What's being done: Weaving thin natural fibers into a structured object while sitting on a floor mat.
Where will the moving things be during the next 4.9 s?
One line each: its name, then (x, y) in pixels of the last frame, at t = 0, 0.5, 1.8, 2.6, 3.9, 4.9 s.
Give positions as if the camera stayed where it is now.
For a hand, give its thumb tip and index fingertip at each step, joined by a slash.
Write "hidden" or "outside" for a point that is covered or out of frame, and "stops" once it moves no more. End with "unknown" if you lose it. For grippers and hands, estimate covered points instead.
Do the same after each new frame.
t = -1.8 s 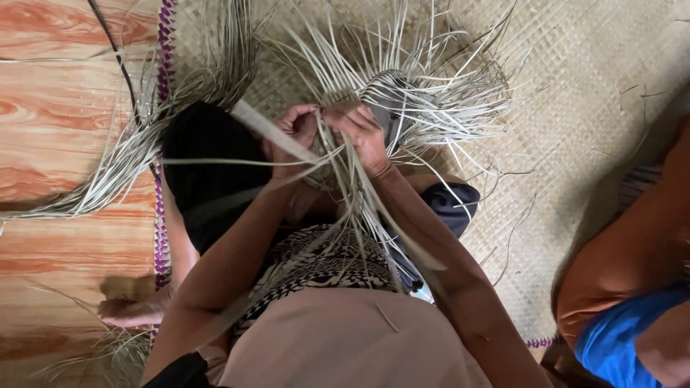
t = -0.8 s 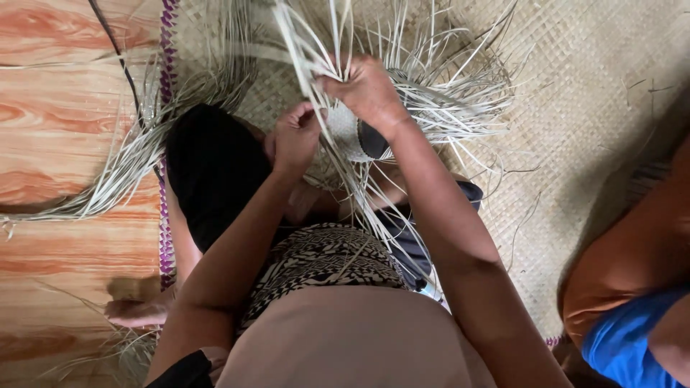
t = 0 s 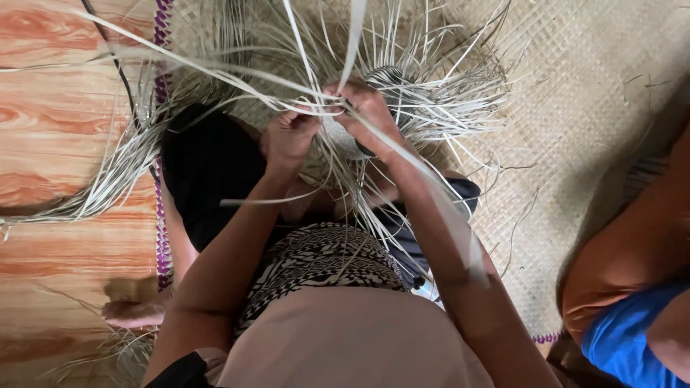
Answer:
left hand: (323, 117)/(320, 110) (318, 113)/(318, 114) (309, 114)/(310, 106) (309, 106)/(314, 114) (317, 113)/(313, 109) (310, 113)/(311, 110)
right hand: (331, 102)/(325, 93) (325, 107)/(326, 101) (323, 106)/(320, 94) (323, 105)/(315, 90) (319, 104)/(314, 99) (315, 93)/(318, 81)

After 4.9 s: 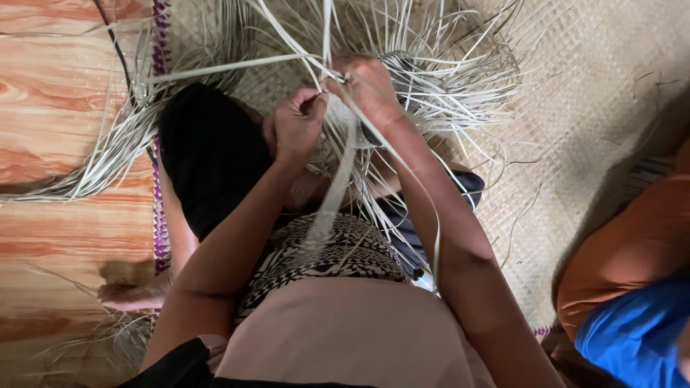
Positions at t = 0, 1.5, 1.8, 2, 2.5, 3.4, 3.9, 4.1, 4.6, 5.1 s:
partly woven pale fiber piece on a dark mold: (364, 106) (372, 106) (370, 107) (373, 108) (377, 113) (379, 114) (374, 110) (373, 109) (383, 112) (375, 107)
left hand: (322, 103)/(323, 100) (332, 102)/(337, 92) (313, 117)/(317, 104) (334, 101)/(336, 101) (332, 102)/(336, 88) (342, 104)/(345, 90) (340, 100)/(341, 89) (345, 96)/(347, 99) (346, 100)/(349, 100) (341, 96)/(344, 92)
right hand: (328, 83)/(331, 70) (345, 86)/(348, 87) (349, 122)/(338, 103) (347, 114)/(343, 109) (346, 87)/(353, 91) (335, 56)/(335, 58) (353, 109)/(355, 101) (348, 126)/(351, 107) (346, 54)/(345, 53) (359, 104)/(357, 102)

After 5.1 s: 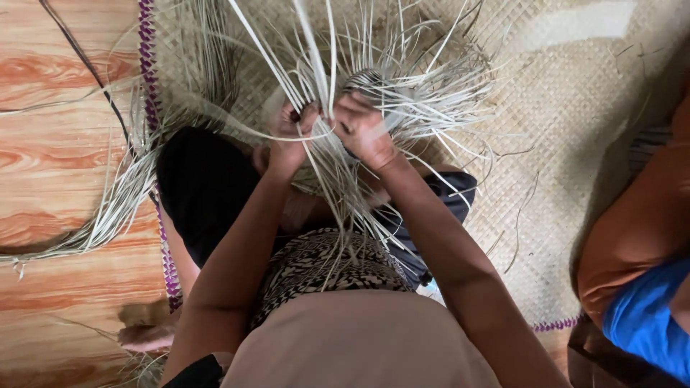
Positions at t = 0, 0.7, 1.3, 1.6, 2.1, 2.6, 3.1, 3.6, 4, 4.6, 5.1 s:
left hand: (311, 113)/(314, 108) (318, 115)/(315, 125) (320, 115)/(319, 116) (317, 113)/(314, 101) (317, 102)/(315, 110) (322, 112)/(319, 111) (323, 110)/(322, 103) (323, 109)/(320, 101) (325, 101)/(321, 101) (323, 108)/(322, 100) (330, 108)/(325, 102)
right hand: (329, 116)/(328, 115) (320, 90)/(310, 83) (310, 64)/(309, 60) (319, 97)/(319, 93) (327, 101)/(316, 93) (326, 91)/(324, 91) (335, 114)/(330, 108) (327, 82)/(322, 84) (339, 107)/(332, 102) (329, 68)/(323, 70) (345, 96)/(345, 98)

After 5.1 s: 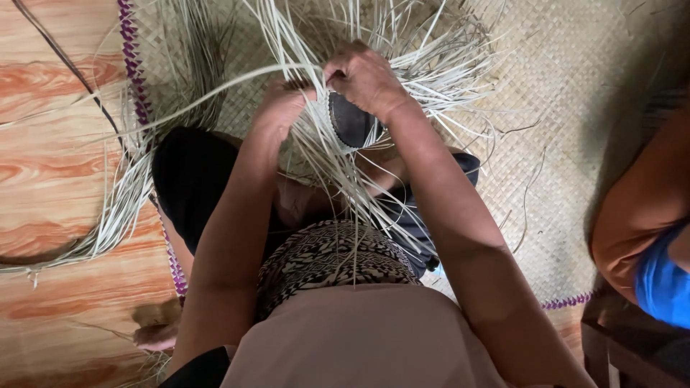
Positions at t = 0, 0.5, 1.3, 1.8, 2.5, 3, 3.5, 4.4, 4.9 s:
partly woven pale fiber piece on a dark mold: (345, 102) (344, 103) (343, 104) (345, 103) (342, 101) (335, 96) (339, 89) (348, 99) (348, 110)
left hand: (317, 97)/(312, 91) (320, 91)/(309, 84) (321, 91)/(315, 80) (304, 88)/(306, 66) (304, 98)/(299, 92) (318, 77)/(312, 82) (319, 72)/(311, 72) (325, 84)/(321, 76) (332, 82)/(328, 73)
right hand: (330, 84)/(331, 86) (332, 71)/(335, 80) (312, 39)/(307, 52) (301, 122)/(296, 138) (370, 109)/(364, 103) (345, 88)/(345, 93) (336, 105)/(340, 102) (421, 244)/(413, 230) (453, 292)/(447, 286)

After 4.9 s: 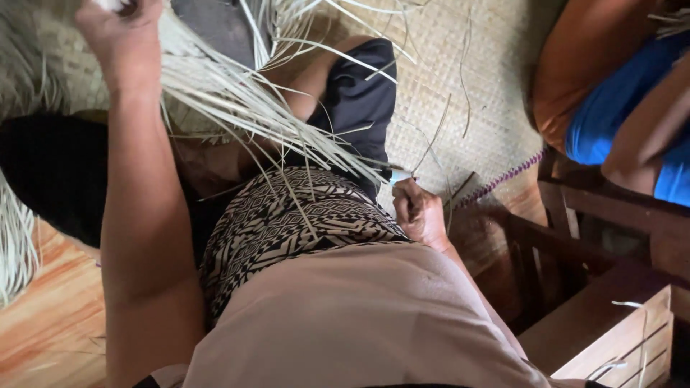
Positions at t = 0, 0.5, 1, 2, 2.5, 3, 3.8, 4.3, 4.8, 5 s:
partly woven pale fiber piece on a dark mold: (207, 24) (189, 35) (189, 35) (189, 35) (202, 23) (202, 15) (198, 34) (196, 40) (216, 42) (202, 43)
left hand: outside (353, 163)/(350, 163) (356, 168)/(356, 166) (242, 138)/(274, 122) (172, 71)/(182, 56) (245, 116)/(237, 99) (71, 29)/outside (180, 59)/(149, 47) (225, 64)/(176, 80) (211, 64)/(180, 71)
right hand: (405, 198)/(397, 195) (383, 173)/(374, 176) (379, 169)/(373, 177) (376, 58)/(368, 47) (246, 124)/(252, 63) (279, 70)/(270, 59) (274, 130)/(255, 114) (281, 154)/(277, 130) (355, 162)/(360, 162) (413, 136)/(414, 130)

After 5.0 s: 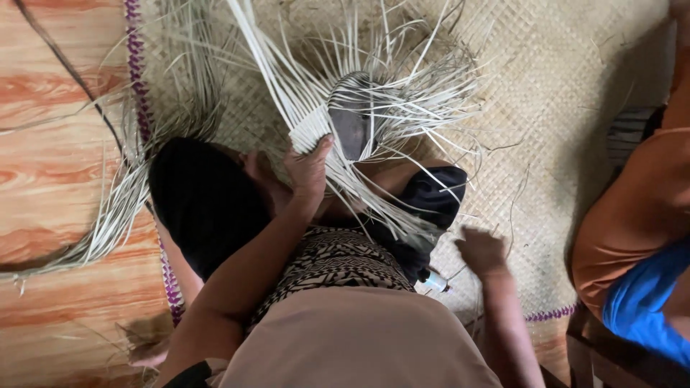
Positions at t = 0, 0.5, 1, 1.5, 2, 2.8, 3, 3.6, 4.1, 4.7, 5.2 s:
partly woven pale fiber piece on a dark mold: (339, 121) (327, 145) stops
left hand: (338, 135)/(310, 130) (235, 135)/(229, 129) (174, 132)/(178, 134) (162, 102)/(159, 101) (166, 106)/(168, 116) (162, 128)/(151, 115) (112, 193)/(99, 178) (106, 225)/(106, 223) (102, 184)/(101, 180) (126, 120)/(121, 124) (169, 105)/(169, 104)
right hand: (460, 244)/(462, 240) (452, 177)/(451, 171) (445, 170)/(445, 170) (442, 177)/(440, 177) (440, 178)/(439, 178) (442, 177)/(438, 176) (447, 176)/(444, 174) (450, 176)/(448, 177) (449, 174)/(447, 176) (451, 177)/(448, 176) (453, 176)/(454, 173)

